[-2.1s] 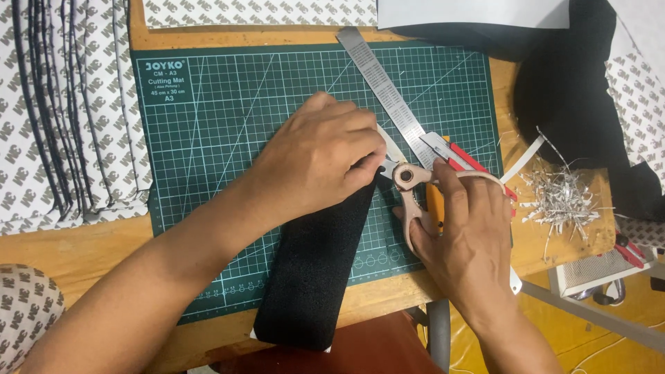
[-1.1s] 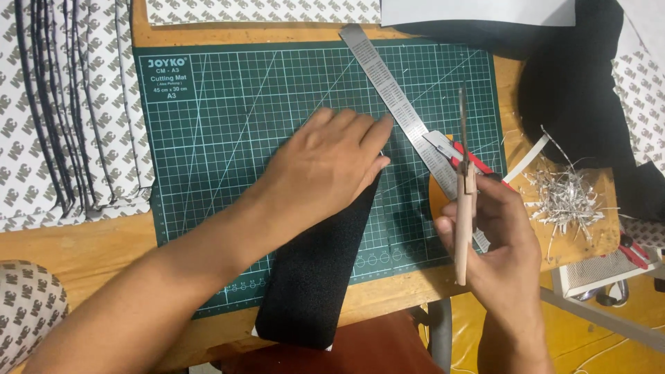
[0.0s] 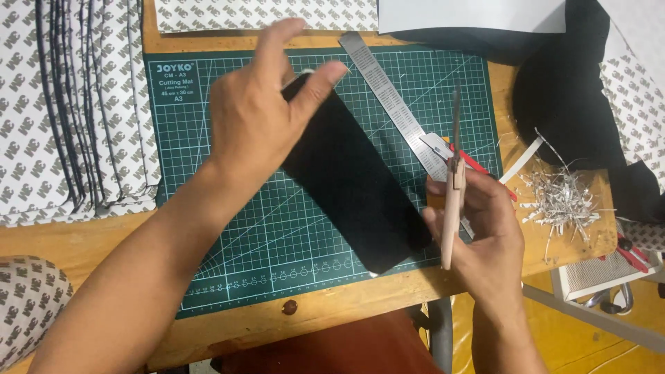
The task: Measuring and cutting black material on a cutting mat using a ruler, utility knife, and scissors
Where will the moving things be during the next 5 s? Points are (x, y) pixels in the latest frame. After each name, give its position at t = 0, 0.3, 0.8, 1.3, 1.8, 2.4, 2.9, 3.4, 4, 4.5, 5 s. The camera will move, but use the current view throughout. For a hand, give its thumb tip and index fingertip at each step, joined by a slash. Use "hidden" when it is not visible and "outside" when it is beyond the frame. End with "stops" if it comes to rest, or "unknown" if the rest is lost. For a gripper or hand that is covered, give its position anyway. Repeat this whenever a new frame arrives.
pink-handled scissors: (455, 179) (437, 176) (463, 144) (455, 144) (438, 187) (428, 186) stops
black rounded-corner fabric strip: (347, 175) (333, 147) (335, 152) (293, 144) (290, 141) (289, 147) (287, 147) (285, 147) (283, 145) stops
left hand: (337, 77)/(302, 31) (301, 41)/(262, 13) (372, 102)/(352, 45) (396, 159)/(403, 121) (380, 152)/(380, 152) (383, 160)/(382, 164) (383, 160)/(382, 167) (380, 160)/(380, 167) stops
right hand: (425, 217)/(455, 176) (420, 212)/(441, 171) (422, 197)/(451, 156) (418, 198)/(432, 156) (427, 240)/(420, 196) (425, 241)/(414, 201) (423, 243)/(414, 201) (422, 244)/(413, 207) (422, 239)/(419, 200) (423, 237)/(416, 205) (421, 234)/(417, 206)

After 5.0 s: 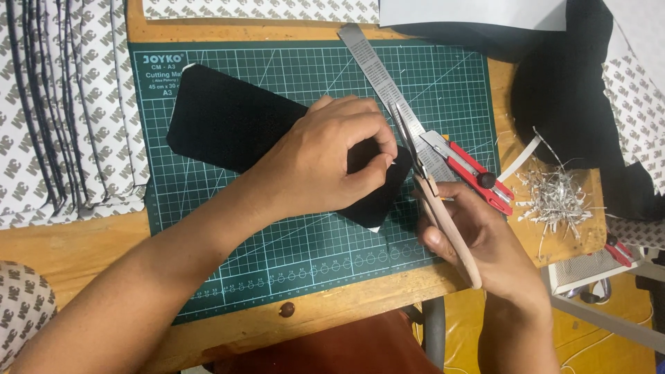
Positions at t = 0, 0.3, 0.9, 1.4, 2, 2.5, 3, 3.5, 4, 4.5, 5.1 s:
pink-handled scissors: (427, 186) (427, 182) (444, 169) (422, 174) (419, 175) (419, 176) (449, 163) (430, 155) (424, 153) (429, 153) (461, 102)
black rounded-corner fabric strip: (283, 141) (283, 143) (281, 151) (281, 151) (281, 151) (281, 151) (281, 151) (275, 155) (269, 160) (269, 185) (339, 238)
left hand: (383, 159)/(382, 167) (382, 158)/(381, 165) (373, 117)/(372, 104) (397, 155)/(394, 153) (393, 140)/(378, 155) (371, 122)/(367, 144) (377, 131)/(373, 130) (386, 149)/(383, 128) (390, 144)/(390, 118) (390, 108)/(372, 67) (369, 110)/(372, 143)
right hand: (425, 235)/(420, 206) (425, 232)/(420, 204) (421, 209)/(465, 159) (417, 198)/(458, 157) (434, 209)/(454, 160) (436, 207)/(454, 164) (423, 205)/(445, 173) (399, 207)/(426, 165) (381, 200)/(418, 165) (383, 204)/(422, 165) (411, 159)/(448, 123)

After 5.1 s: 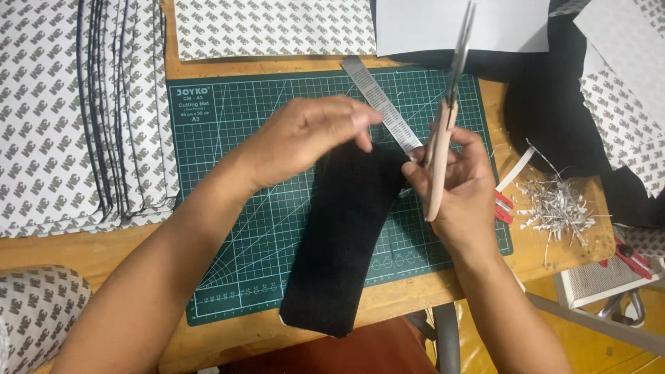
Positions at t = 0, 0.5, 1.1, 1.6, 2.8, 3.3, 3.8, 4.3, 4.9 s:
pink-handled scissors: (447, 116) (435, 139) (424, 191) (418, 191) (416, 189) (416, 189) (416, 189) (425, 181) (409, 176)
black rounded-corner fabric strip: (341, 237) (337, 237) (342, 235) (341, 235) (343, 236) (342, 236) (341, 236) (328, 242) (329, 245)
left hand: (361, 124)/(367, 153) (367, 164)/(377, 166) (364, 165)/(380, 165) (365, 164)/(381, 164) (366, 167)/(383, 163) (365, 167)/(381, 164) (364, 167)/(381, 166) (362, 167)/(372, 167) (359, 154)/(353, 141)
right hand: (406, 168)/(437, 136) (413, 195)/(424, 156) (426, 248)/(418, 209) (419, 244)/(412, 207) (416, 237)/(409, 207) (415, 233)/(409, 208) (416, 231)/(410, 203) (422, 222)/(427, 186) (404, 215)/(434, 163)

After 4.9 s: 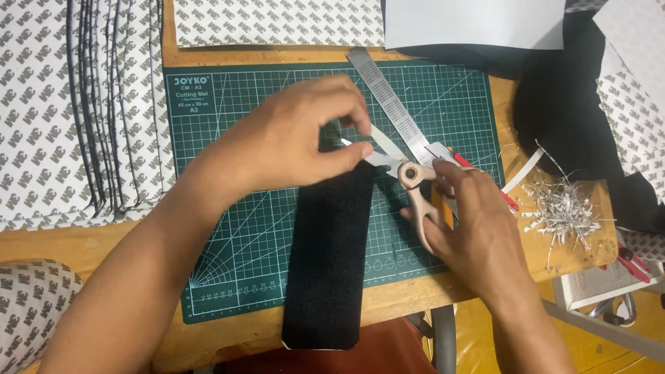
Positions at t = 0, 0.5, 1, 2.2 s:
pink-handled scissors: (414, 177) (409, 170) (406, 168) (470, 143)
left hand: (364, 154)/(358, 140) (374, 159)/(377, 148) (372, 153)/(369, 155) (368, 116)/(369, 121)
right hand: (407, 217)/(440, 164) (420, 201)/(439, 152) (414, 198)/(439, 150) (462, 187)/(495, 150)

